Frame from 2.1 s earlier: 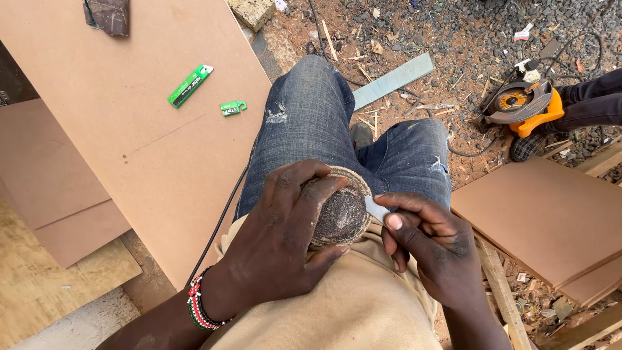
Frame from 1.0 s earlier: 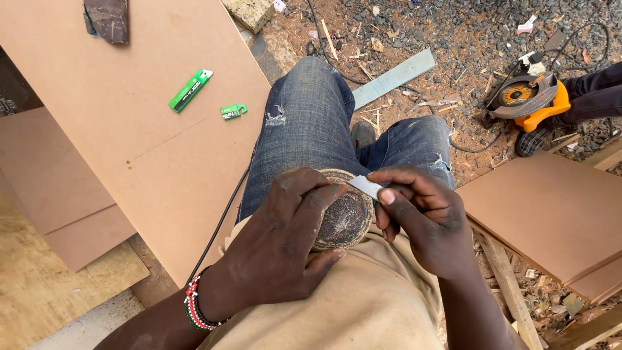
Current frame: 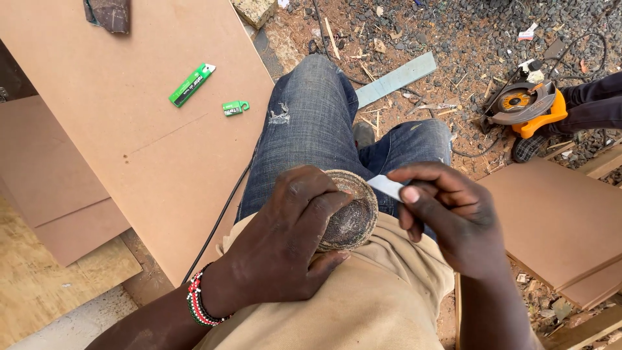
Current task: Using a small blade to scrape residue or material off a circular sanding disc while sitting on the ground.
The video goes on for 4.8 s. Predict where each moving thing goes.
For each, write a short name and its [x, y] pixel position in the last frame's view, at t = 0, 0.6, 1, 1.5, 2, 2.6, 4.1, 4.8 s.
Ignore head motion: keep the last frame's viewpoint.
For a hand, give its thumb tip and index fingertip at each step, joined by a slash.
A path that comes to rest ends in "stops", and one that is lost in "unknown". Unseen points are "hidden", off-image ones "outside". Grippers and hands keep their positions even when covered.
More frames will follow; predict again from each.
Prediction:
small metal utility blade: [386, 187] [370, 204] [417, 237] [390, 185] [387, 191] [355, 200] [335, 202] [343, 203]
angle grinder with worn sanding disc: [347, 212] [345, 210] [333, 201] [346, 211] [343, 201] [338, 210] [334, 220] [331, 214]
left hand: [345, 253]/[347, 196] [347, 250]/[344, 197] [339, 241]/[325, 185] [339, 253]/[355, 167] [340, 249]/[347, 201] [349, 259]/[353, 231] [350, 262]/[353, 243] [340, 262]/[349, 233]
right hand: [408, 193]/[394, 177] [391, 207]/[375, 197] [448, 236]/[426, 231] [413, 194]/[401, 175] [410, 205]/[399, 185] [376, 210]/[363, 197] [353, 208]/[340, 193] [368, 213]/[347, 200]

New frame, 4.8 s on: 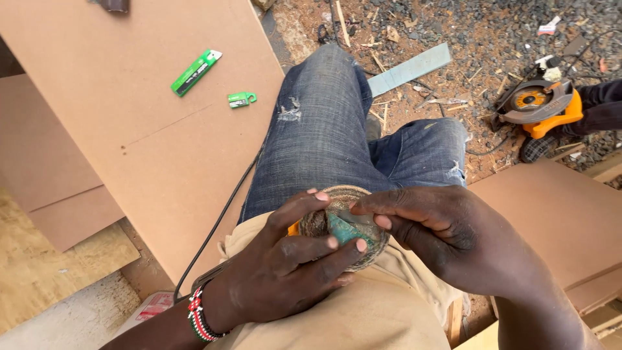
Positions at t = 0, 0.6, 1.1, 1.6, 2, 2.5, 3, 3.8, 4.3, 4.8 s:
small metal utility blade: [358, 218] [368, 214] [365, 214] [397, 230] [358, 213] [370, 229] [427, 255] [380, 162] [365, 155] [355, 139]
angle grinder with worn sanding disc: [343, 227] [351, 223] [350, 221] [353, 225] [351, 231] [351, 229] [349, 224] [362, 227] [364, 235] [358, 236]
left hand: [349, 275]/[362, 250] [338, 265]/[369, 235] [328, 268]/[362, 243] [338, 276]/[361, 251] [335, 276]/[365, 260] [335, 275]/[364, 262] [328, 271]/[354, 252] [352, 233]/[366, 204] [366, 218]/[369, 212] [362, 228]/[356, 185]
right hand: [385, 230]/[362, 215] [387, 224]/[368, 207] [388, 228]/[371, 209] [426, 244]/[407, 227] [375, 228]/[362, 205] [396, 246]/[374, 227] [459, 268]/[435, 254] [387, 201]/[362, 179] [377, 189]/[350, 181] [367, 176]/[344, 162]

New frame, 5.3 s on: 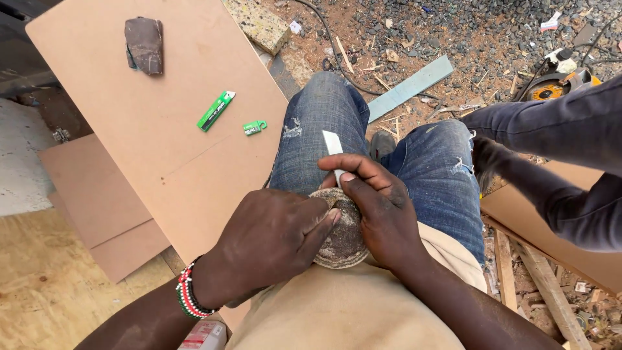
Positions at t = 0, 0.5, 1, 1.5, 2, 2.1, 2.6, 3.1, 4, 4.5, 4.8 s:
small metal utility blade: [334, 148] [332, 152] [384, 157] [365, 222] [364, 229] [373, 228] [377, 211] [351, 241] [346, 246] [413, 209] [369, 179]
angle grinder with worn sanding disc: [340, 231] [342, 236] [342, 238] [350, 243] [353, 244] [353, 244] [358, 241] [355, 244] [354, 244] [355, 243] [337, 230]
left hand: [330, 217]/[311, 228] [337, 231]/[316, 245] [337, 243]/[323, 239] [341, 257]/[330, 246] [341, 262]/[330, 254] [341, 262]/[332, 253] [332, 263]/[341, 252] [329, 283]/[343, 270] [324, 288]/[338, 274] [323, 272]/[338, 263] [315, 234]/[296, 247]
right hand: [347, 181]/[322, 166] [349, 180]/[325, 169] [389, 183]/[398, 127] [392, 228]/[366, 214] [406, 241]/[366, 222] [413, 243]/[374, 223] [404, 214]/[387, 202] [398, 242]/[360, 237] [399, 254]/[351, 244] [446, 211]/[424, 201] [379, 202]/[377, 171]

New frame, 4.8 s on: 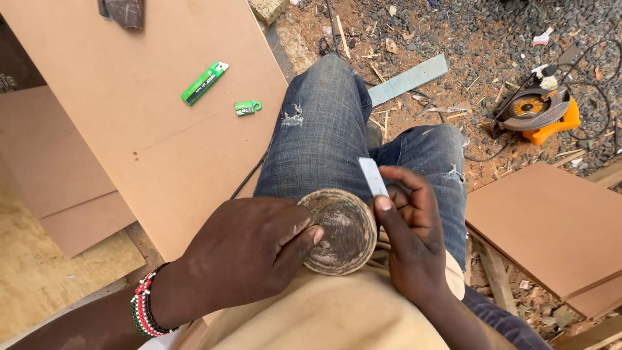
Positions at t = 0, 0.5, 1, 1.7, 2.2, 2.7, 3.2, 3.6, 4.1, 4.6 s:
small metal utility blade: [373, 179] [361, 153] [356, 161] [355, 166] [381, 167] [391, 175] [373, 182] [384, 186] [412, 230] [380, 247]
angle grinder with worn sanding disc: [338, 231] [334, 232] [335, 241] [332, 244] [358, 245] [364, 246] [357, 249] [365, 253] [374, 248] [374, 246]
left hand: [314, 233]/[290, 245] [327, 230]/[283, 243] [321, 243]/[281, 259] [328, 245]/[281, 282] [355, 250]/[311, 261] [356, 247]/[311, 262] [349, 274]/[328, 273] [357, 282]/[350, 274] [362, 280]/[357, 275] [361, 286]/[359, 280]
right hand: [381, 205]/[383, 171] [365, 178]/[367, 143] [361, 187]/[368, 151] [357, 194]/[362, 157] [384, 192]/[371, 159] [388, 198]/[379, 162] [376, 204]/[359, 181] [393, 208]/[375, 186] [461, 239]/[429, 228] [449, 241]/[393, 249]

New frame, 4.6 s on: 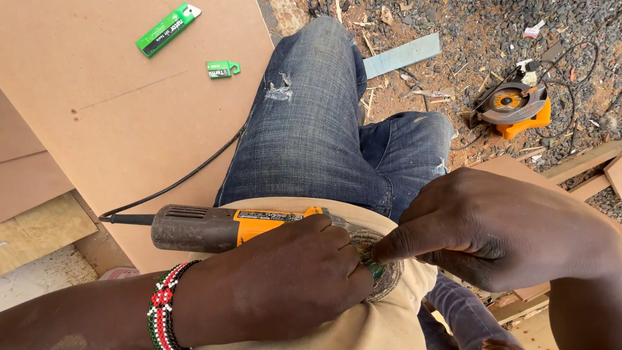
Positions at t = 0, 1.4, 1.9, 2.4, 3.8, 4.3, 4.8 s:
small metal utility blade: [371, 260] [429, 256] [368, 264] [454, 268] [369, 264] [362, 266] [422, 257]
left hand: [344, 297]/[342, 290] [333, 298]/[341, 291] [329, 295]/[337, 290] [324, 292]/[336, 283] [325, 288]/[332, 280] [330, 294]/[334, 286] [326, 289]/[329, 287]
right hand: [447, 265]/[387, 266] [491, 248]/[445, 260] [446, 282]/[381, 267] [499, 265]/[469, 273] [431, 274]/[386, 262] [431, 291]/[375, 270] [471, 256]/[438, 257]

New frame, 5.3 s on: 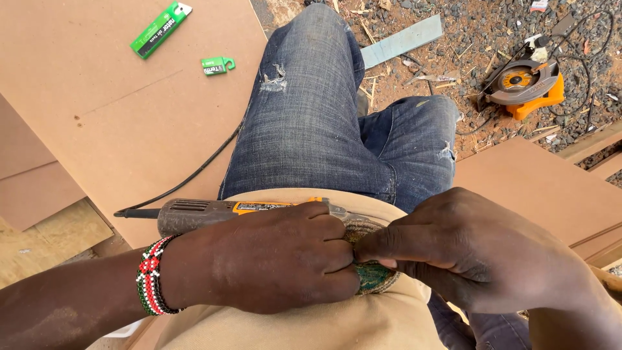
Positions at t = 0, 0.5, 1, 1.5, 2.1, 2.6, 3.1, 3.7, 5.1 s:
small metal utility blade: [358, 261] [433, 265] [355, 263] [385, 265] [357, 267] [393, 265] [370, 257] [419, 278] [446, 288]
angle grinder with worn sanding disc: [363, 261] [364, 257] [358, 254] [361, 258] [358, 258] [359, 261] [359, 260] [357, 258] [348, 260]
left hand: [331, 285]/[340, 281] [323, 289]/[330, 282] [320, 289]/[333, 286] [321, 288]/[333, 285] [319, 291]/[331, 288] [315, 290]/[329, 283] [320, 290]/[333, 286] [312, 284]/[323, 282] [306, 293]/[312, 286]
right hand: [413, 284]/[359, 255] [507, 257]/[446, 265] [422, 287]/[365, 260] [447, 269]/[403, 265] [404, 282]/[367, 260] [456, 259]/[404, 262] [426, 265]/[390, 257] [475, 279]/[429, 278] [499, 278]/[462, 287]

